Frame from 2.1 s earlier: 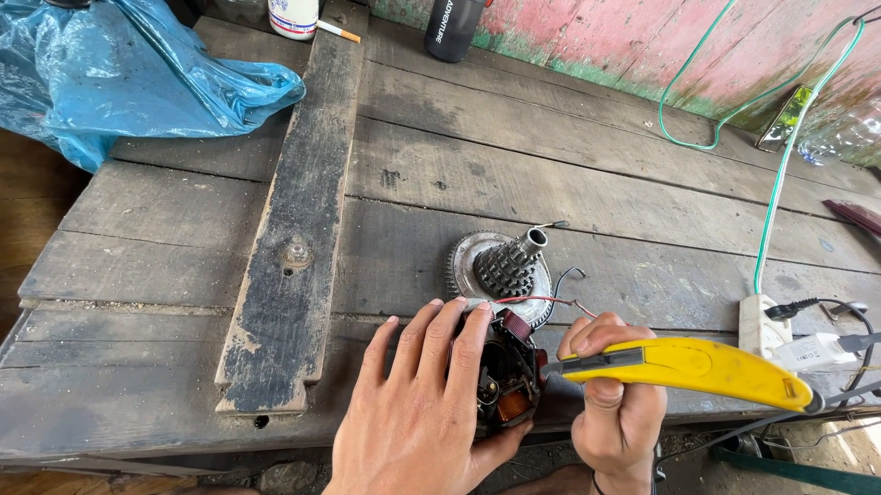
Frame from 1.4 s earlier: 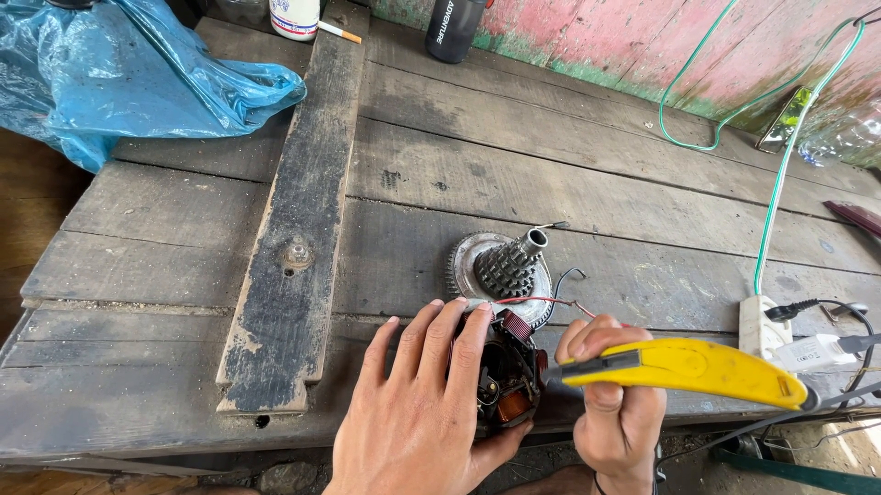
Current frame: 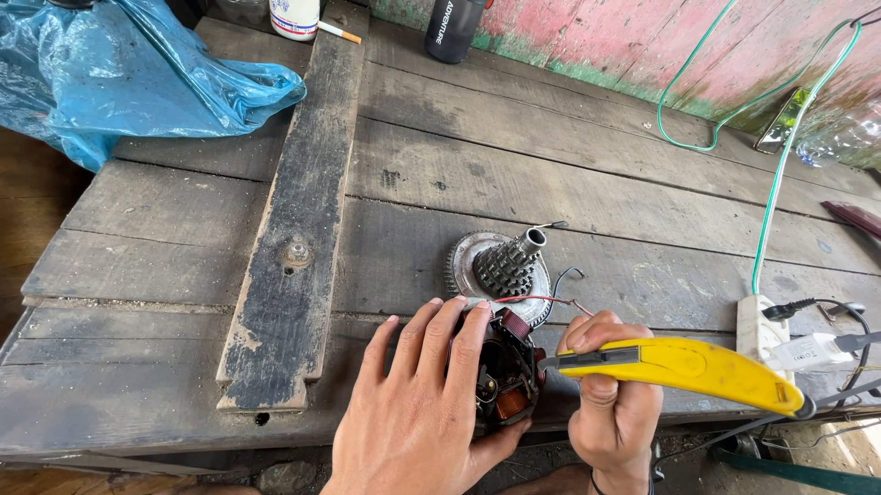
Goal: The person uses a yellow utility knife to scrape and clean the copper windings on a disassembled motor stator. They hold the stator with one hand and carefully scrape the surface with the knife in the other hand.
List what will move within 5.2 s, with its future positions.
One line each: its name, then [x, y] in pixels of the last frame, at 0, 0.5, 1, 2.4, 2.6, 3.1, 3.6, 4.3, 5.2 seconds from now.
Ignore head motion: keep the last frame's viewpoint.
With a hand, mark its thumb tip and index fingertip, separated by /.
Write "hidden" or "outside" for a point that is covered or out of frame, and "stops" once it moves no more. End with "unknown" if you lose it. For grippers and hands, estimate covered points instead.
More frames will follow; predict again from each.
yellow utility knife: [677, 363] [675, 374] [671, 405] [590, 449] [589, 448] [592, 455] [588, 438] [588, 441] [591, 447]
right hand: [597, 374]/[583, 349] [599, 385]/[583, 356] [589, 381]/[587, 348] [551, 407]/[571, 407] [552, 402]/[572, 402] [553, 411]/[575, 415] [550, 391]/[574, 387] [549, 394]/[575, 394] [552, 401]/[575, 400]

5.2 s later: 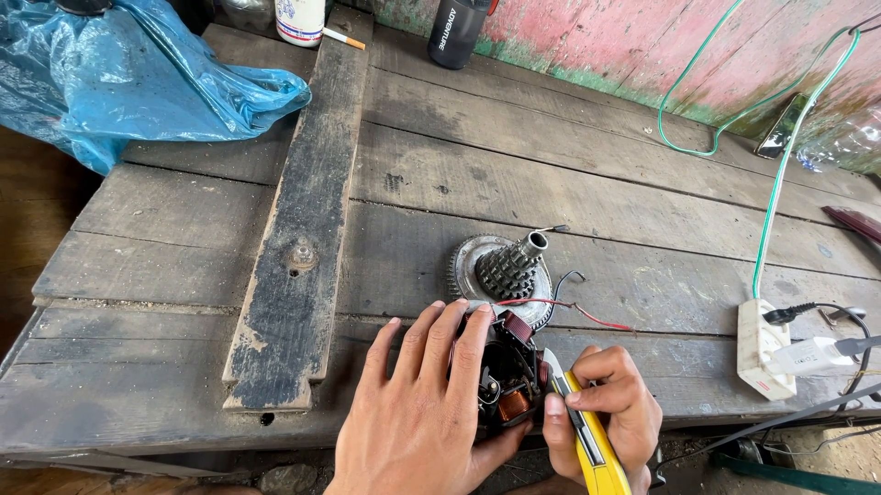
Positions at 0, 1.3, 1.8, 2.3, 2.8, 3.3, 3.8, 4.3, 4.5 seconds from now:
yellow utility knife: [593, 448] [600, 459] [593, 441] [599, 453] [599, 456] [651, 446] [662, 450] stops
left hand: [527, 413]/[484, 305] [525, 414]/[484, 305] [525, 414]/[484, 305] [527, 417]/[483, 306] [527, 418]/[484, 307] [524, 419]/[495, 310] [548, 400]/[557, 355] [501, 435]/[510, 298] [512, 429]/[503, 300]
right hand: [555, 402]/[577, 402] [557, 422]/[577, 419] [555, 392]/[575, 394] [559, 409]/[578, 412] [558, 412]/[577, 414] [611, 385]/[636, 384] [622, 389]/[640, 385] [621, 385]/[623, 362] [614, 386]/[630, 368]

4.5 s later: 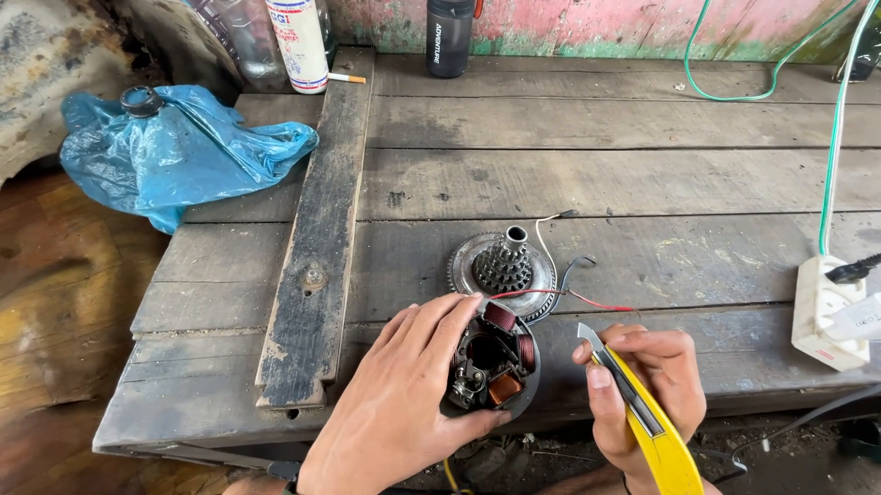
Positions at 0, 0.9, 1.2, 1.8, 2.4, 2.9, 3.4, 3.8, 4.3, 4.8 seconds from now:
yellow utility knife: [650, 426] [586, 440] [589, 444] [584, 446] [582, 443] [581, 447] [579, 447] [580, 444] [624, 432] [601, 410]
left hand: [503, 415]/[477, 296] [523, 404]/[469, 301] [524, 400]/[469, 304] [522, 404]/[471, 303] [521, 404]/[470, 304] [519, 409]/[472, 305] [522, 404]/[470, 304] [522, 401]/[470, 305] [514, 437]/[457, 297] [482, 431]/[439, 314]
right hand: [599, 369]/[620, 350] [543, 396]/[566, 391] [546, 400]/[565, 401] [541, 405]/[563, 407] [542, 400]/[565, 402] [539, 405]/[564, 408] [536, 405]/[564, 410] [539, 402]/[568, 406] [577, 388]/[597, 383] [554, 397]/[565, 363]

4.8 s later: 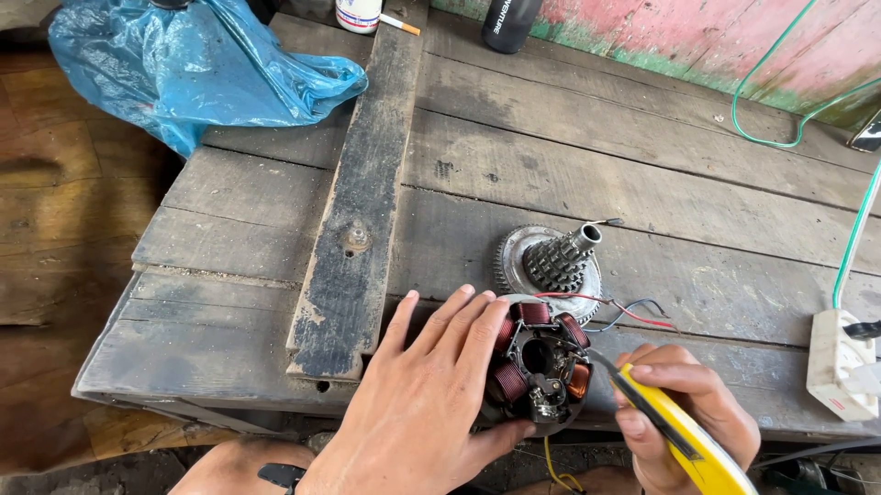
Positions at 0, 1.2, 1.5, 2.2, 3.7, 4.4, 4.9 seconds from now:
yellow utility knife: [681, 435] [720, 430] [653, 420] [598, 405] [649, 393] [669, 362] [654, 341]
left hand: [522, 432]/[503, 302] [543, 446]/[507, 304] [543, 447]/[506, 310] [539, 431]/[506, 310] [543, 441]/[506, 311] stops
right hand: [629, 412]/[638, 378] [645, 366]/[646, 368] [599, 376]/[612, 375] [561, 378]/[566, 370] [609, 361]/[598, 357] [620, 338]/[590, 346] [581, 317]/[575, 335]

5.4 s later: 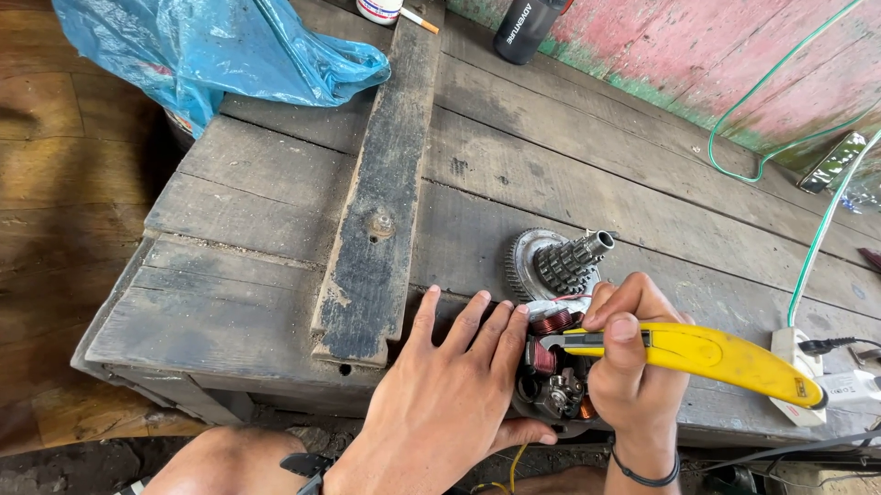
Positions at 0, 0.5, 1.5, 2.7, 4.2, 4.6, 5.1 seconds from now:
yellow utility knife: [681, 348] [688, 368] [688, 362] [681, 348] [687, 363] [690, 353] [673, 337]
right hand: [621, 315]/[597, 332] [618, 337]/[600, 351] [620, 326]/[603, 349] [613, 310]/[607, 334] [615, 342]/[601, 357] [627, 322]/[610, 343] [618, 305]/[600, 333]

